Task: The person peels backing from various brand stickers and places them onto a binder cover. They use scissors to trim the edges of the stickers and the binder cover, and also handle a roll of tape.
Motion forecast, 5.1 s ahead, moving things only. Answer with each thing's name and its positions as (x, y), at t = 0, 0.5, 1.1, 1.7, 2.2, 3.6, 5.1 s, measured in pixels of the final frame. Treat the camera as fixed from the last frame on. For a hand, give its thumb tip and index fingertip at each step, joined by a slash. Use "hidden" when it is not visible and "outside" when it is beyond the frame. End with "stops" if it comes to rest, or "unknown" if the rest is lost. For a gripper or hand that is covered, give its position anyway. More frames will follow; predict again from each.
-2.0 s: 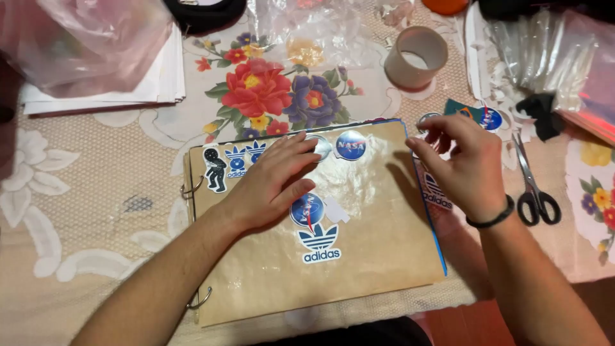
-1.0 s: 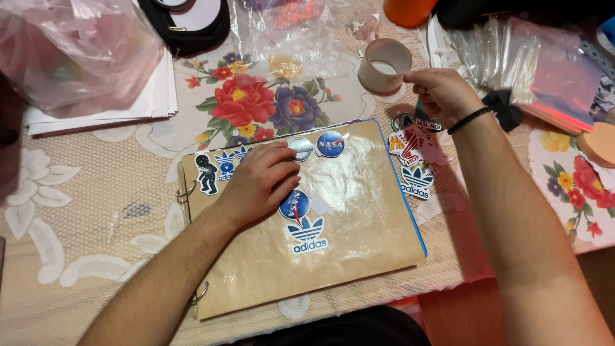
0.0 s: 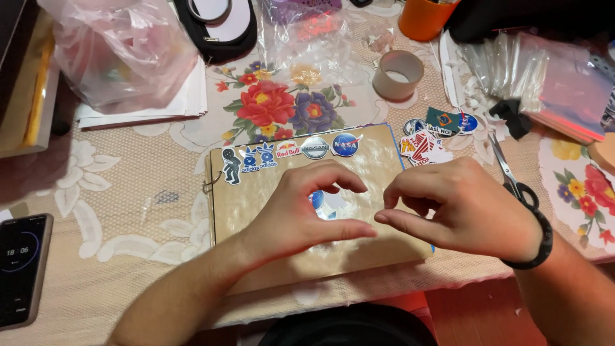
black-handled scissors: (511, 179) (508, 177) (504, 176) (520, 195) (442, 258) (369, 243) (491, 184)
small strip of clear tape: (374, 210) (354, 191) (351, 205) (343, 201) (345, 195) (352, 201) (356, 205)
left hand: (373, 232)/(366, 195) (351, 193)/(349, 192) (344, 207)/(346, 206) (336, 204)/(333, 205) (332, 201)/(334, 198) (336, 205)/(339, 205) (352, 208)/(333, 151)
right hand: (381, 219)/(394, 212) (456, 167)/(462, 149) (505, 195)/(508, 177) (486, 203)/(510, 181) (407, 273)/(423, 242) (334, 263)/(359, 258) (486, 211)/(501, 181)

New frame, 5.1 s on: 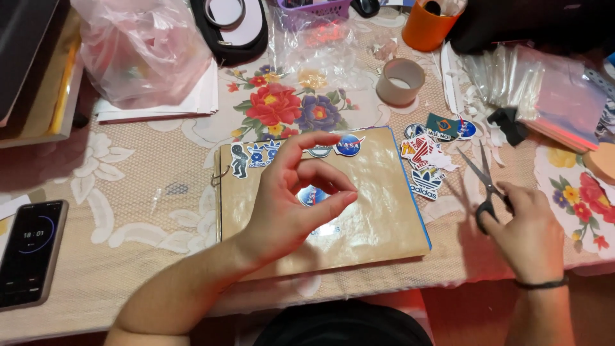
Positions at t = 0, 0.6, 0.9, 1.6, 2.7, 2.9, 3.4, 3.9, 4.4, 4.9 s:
small strip of clear tape: (357, 193) (389, 202) (396, 214) (386, 232) (399, 253) (396, 259) (396, 266) (402, 280) (407, 271) (405, 258)
left hand: (354, 196)/(338, 143) (365, 222)/(377, 195) (372, 237)/(386, 206) (370, 273)/outside (381, 251)/(360, 233) (382, 256)/(356, 189) (387, 261)/(363, 151) (391, 297)/(360, 164) (394, 277)/(368, 208) (392, 267)/(373, 200)
right hand: (483, 214)/(499, 185) (383, 218)/(396, 198) (393, 217)/(392, 213) (399, 232)/(390, 235) (410, 257)/(406, 253) (400, 270)/(408, 258) (416, 271)/(409, 260) (434, 293)/(416, 270) (407, 276)/(423, 261) (409, 263)/(416, 254)

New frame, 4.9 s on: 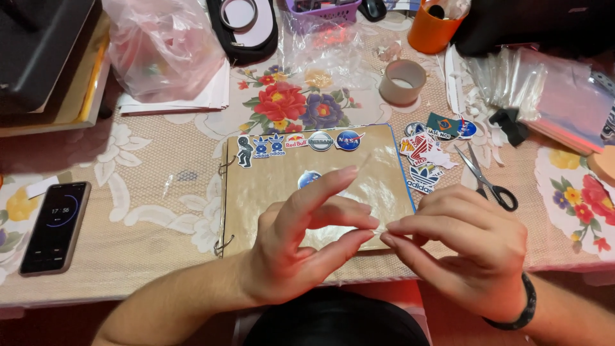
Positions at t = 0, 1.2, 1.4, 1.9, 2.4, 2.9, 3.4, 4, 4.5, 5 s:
black-handled scissors: (485, 183) (450, 232) (391, 247) (377, 235) (388, 242) (390, 260) (396, 255) (452, 197) (450, 197) (447, 196)
small strip of clear tape: (380, 231) (362, 195) (366, 193) (360, 197) hidden hidden hidden hidden hidden hidden
left hand: (367, 239)/(347, 173) (355, 201)/(334, 148) (357, 200)/(332, 148) (353, 199)/(328, 151) (344, 193)/(326, 153) (343, 205)/(339, 158) (328, 194)/(314, 156) (298, 210)/(284, 161) (288, 210)/(258, 162) (278, 224)/(251, 160)
right hand: (386, 238)/(391, 229) (437, 239)/(445, 208) (368, 269)/(384, 253) (356, 256)/(370, 245) (366, 269)/(377, 253) (409, 292)/(387, 279) (390, 291)/(388, 271) (457, 221)/(458, 199) (415, 193)/(422, 180) (311, 195)/(313, 177)

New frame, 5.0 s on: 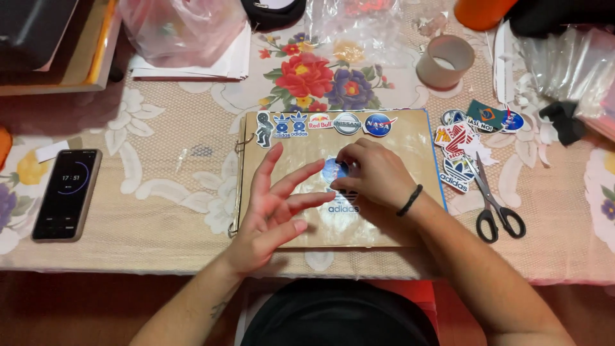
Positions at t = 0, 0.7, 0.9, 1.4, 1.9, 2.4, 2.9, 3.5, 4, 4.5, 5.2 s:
round blue NASA sticker: (334, 172) (338, 174) (338, 175) (347, 172) (363, 226) (371, 230) (364, 244) (346, 214) (305, 162) (276, 150) (263, 160)
left hand: (306, 221)/(280, 146) (303, 220)/(270, 146) (305, 222)/(271, 148) (304, 223)/(269, 150) (334, 233)/(325, 260) (336, 232)/(331, 270) (340, 246)/(300, 220) (335, 222)/(279, 156) (254, 185)/(183, 122) (265, 194)/(207, 105) (264, 198)/(214, 110)
right hand: (335, 184)/(339, 164) (344, 172)/(350, 164) (341, 170)/(345, 163) (350, 169)/(352, 168) (381, 255)/(368, 242) (386, 261)/(370, 244) (375, 259)/(365, 245) (360, 215)/(361, 209) (313, 158)/(309, 138) (283, 149)/(277, 128) (270, 158)/(269, 134)

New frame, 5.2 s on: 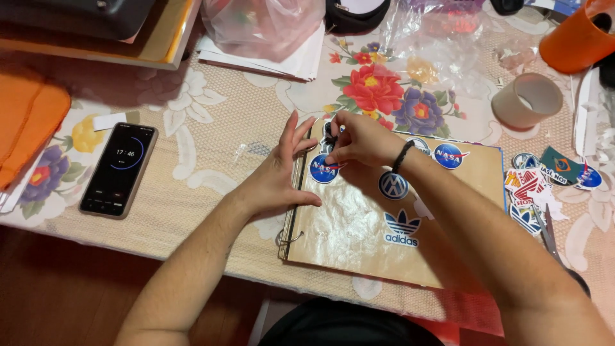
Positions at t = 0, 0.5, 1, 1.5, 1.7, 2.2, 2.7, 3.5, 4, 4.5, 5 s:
black-handled scissors: (555, 252) (555, 252) (555, 252) (555, 252) (555, 252) (551, 250) (594, 256) (596, 330) (568, 332) (583, 289) (594, 259)
left hand: (323, 211)/(292, 112) (323, 208)/(291, 113) (324, 209)/(290, 110) (285, 140)/(246, 97) (271, 132)/(240, 96) (268, 132)/(238, 96) (266, 132)/(235, 98) (497, 320)/(507, 236) (491, 301)/(490, 217) (324, 135)/(312, 119) (340, 149)/(312, 101)
right hand: (328, 167)/(331, 142) (325, 165)/(329, 138) (348, 147)/(361, 134) (578, 222)/(587, 227) (573, 224)/(573, 223) (545, 244)/(556, 233) (599, 263)/(591, 251) (596, 341)/(605, 327) (567, 336)/(565, 309) (568, 239)/(578, 218) (472, 246)/(499, 206)

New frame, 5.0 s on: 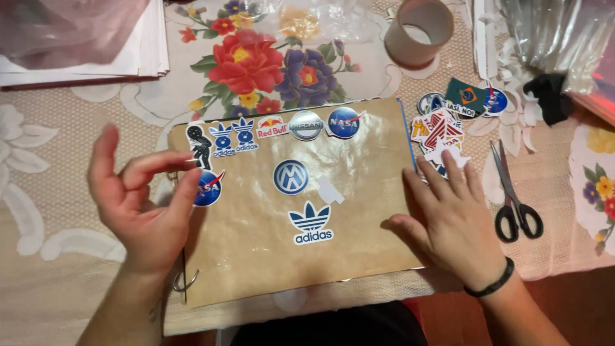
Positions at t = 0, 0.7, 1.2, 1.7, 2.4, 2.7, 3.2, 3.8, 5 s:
round blue Volkswagen sticker: (290, 177) (290, 177) (290, 177) (290, 177) (279, 205) (273, 202) (276, 204) (272, 211) (383, 121)
left hand: (197, 169)/(109, 130) (246, 207)/(207, 148) (234, 208)/(196, 149) (204, 176)/(145, 126) (247, 221)/(245, 212) (268, 232)/(266, 261) (258, 241)/(263, 259) (261, 234)/(244, 226) (242, 197)/(201, 159)
right hand: (387, 224)/(407, 171) (259, 216)/(261, 200) (254, 182)/(257, 175) (294, 191)/(284, 143) (279, 213)/(272, 209) (277, 211)/(269, 206) (277, 213)/(269, 210) (279, 216)/(266, 214) (390, 120)/(393, 104)

